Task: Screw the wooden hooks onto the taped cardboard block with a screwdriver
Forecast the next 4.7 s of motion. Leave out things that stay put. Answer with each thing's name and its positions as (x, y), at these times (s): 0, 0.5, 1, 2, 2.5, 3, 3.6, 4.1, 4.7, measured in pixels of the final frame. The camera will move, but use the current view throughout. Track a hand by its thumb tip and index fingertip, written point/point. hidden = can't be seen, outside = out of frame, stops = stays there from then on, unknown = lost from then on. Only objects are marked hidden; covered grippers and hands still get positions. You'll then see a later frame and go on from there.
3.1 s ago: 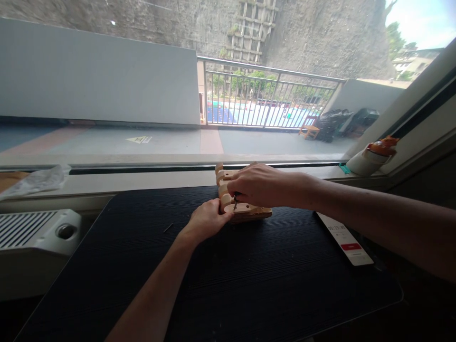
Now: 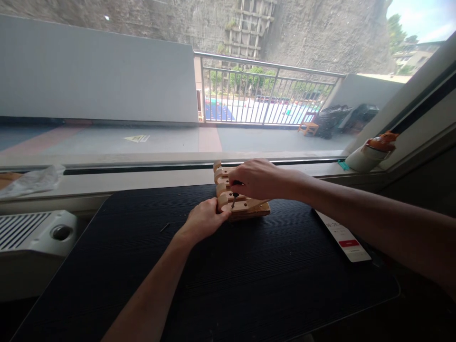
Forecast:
cardboard block with wooden hooks: (239, 196) (238, 195) (240, 195) (237, 204) (233, 204) stops
small black-handled screwdriver: (235, 192) (234, 191) (239, 192) (241, 210) (236, 212) (236, 213) (234, 213) (236, 217) (234, 218)
left hand: (229, 212)/(223, 213) (230, 210)/(224, 211) (230, 211)/(222, 212) (232, 223)/(230, 225) (222, 229)/(218, 219) (220, 231)/(216, 217) (220, 231)/(218, 218) stops
right hand: (231, 186)/(237, 190) (232, 192)/(237, 190) (233, 186)/(243, 187) (249, 211)/(247, 216) (243, 212)/(244, 213) (244, 212)/(248, 217) (235, 212)/(237, 211) (241, 217)/(247, 221) (236, 216)/(239, 220)

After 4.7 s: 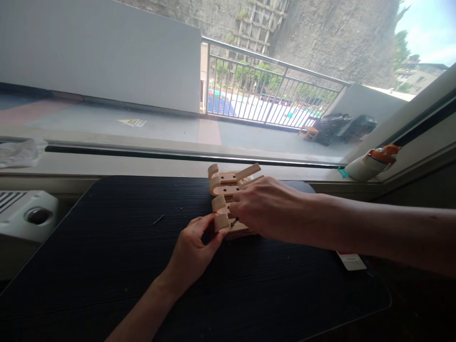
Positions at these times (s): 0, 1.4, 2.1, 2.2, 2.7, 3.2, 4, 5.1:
small black-handled screwdriver: (239, 218) (241, 214) (238, 215) (239, 214) (242, 211) (242, 213) (246, 212) (242, 215)
right hand: (242, 215)/(244, 220) (246, 214)/(246, 217) (244, 217)/(245, 219) (240, 214)/(242, 215) (247, 209)/(245, 210) (240, 201)/(249, 208) (247, 205)/(258, 210) (244, 214)/(245, 221)

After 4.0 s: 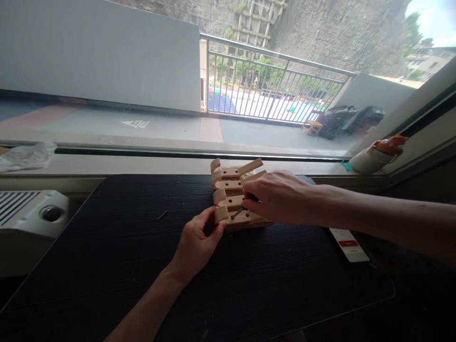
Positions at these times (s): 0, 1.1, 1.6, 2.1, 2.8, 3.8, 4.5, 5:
right hand: (245, 198)/(257, 203) (242, 207)/(244, 213) (248, 200)/(253, 201) (245, 205)/(253, 210) (244, 208)/(250, 213) (245, 202)/(254, 206) (245, 204)/(251, 208) (248, 206)/(247, 208)

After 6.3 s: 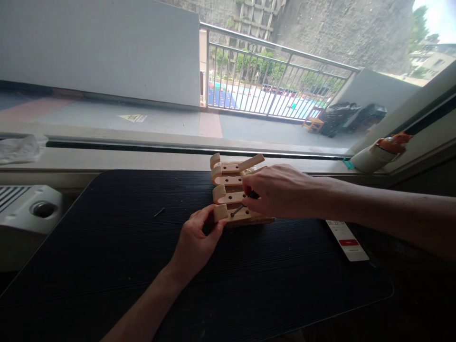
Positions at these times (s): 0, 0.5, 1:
right hand: (247, 198)/(252, 198) (245, 207)/(250, 210) (249, 202)/(244, 199)

